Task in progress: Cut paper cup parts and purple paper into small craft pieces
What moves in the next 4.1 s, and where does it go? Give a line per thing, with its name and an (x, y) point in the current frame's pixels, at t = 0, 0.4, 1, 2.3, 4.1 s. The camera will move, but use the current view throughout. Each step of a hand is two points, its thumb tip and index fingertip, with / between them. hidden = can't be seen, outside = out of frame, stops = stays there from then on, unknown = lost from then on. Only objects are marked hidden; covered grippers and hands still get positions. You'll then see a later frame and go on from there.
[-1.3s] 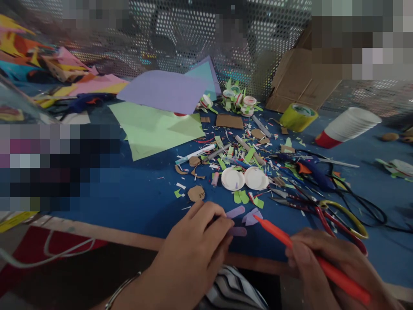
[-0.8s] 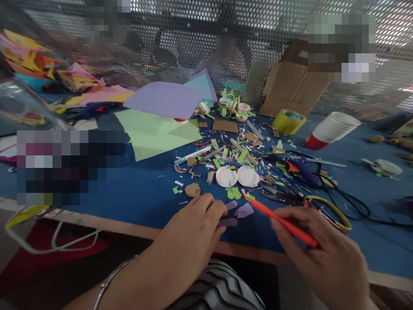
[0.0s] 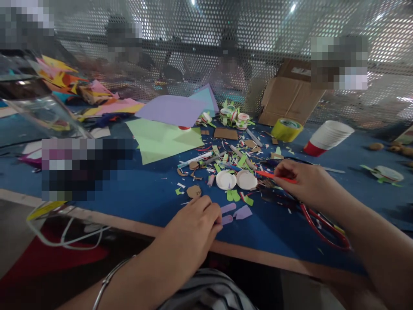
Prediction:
white and light blue pen: (195, 159) (195, 159) (195, 159) (224, 140) (261, 120)
left hand: (216, 222)/(219, 229) (213, 176)/(213, 182) (196, 151)/(194, 154) (211, 144)/(212, 133) (213, 148)/(214, 148)
right hand: (276, 177)/(277, 178) (246, 163)/(245, 165) (233, 144)/(236, 143) (235, 143)/(237, 142) (256, 129)/(259, 124)

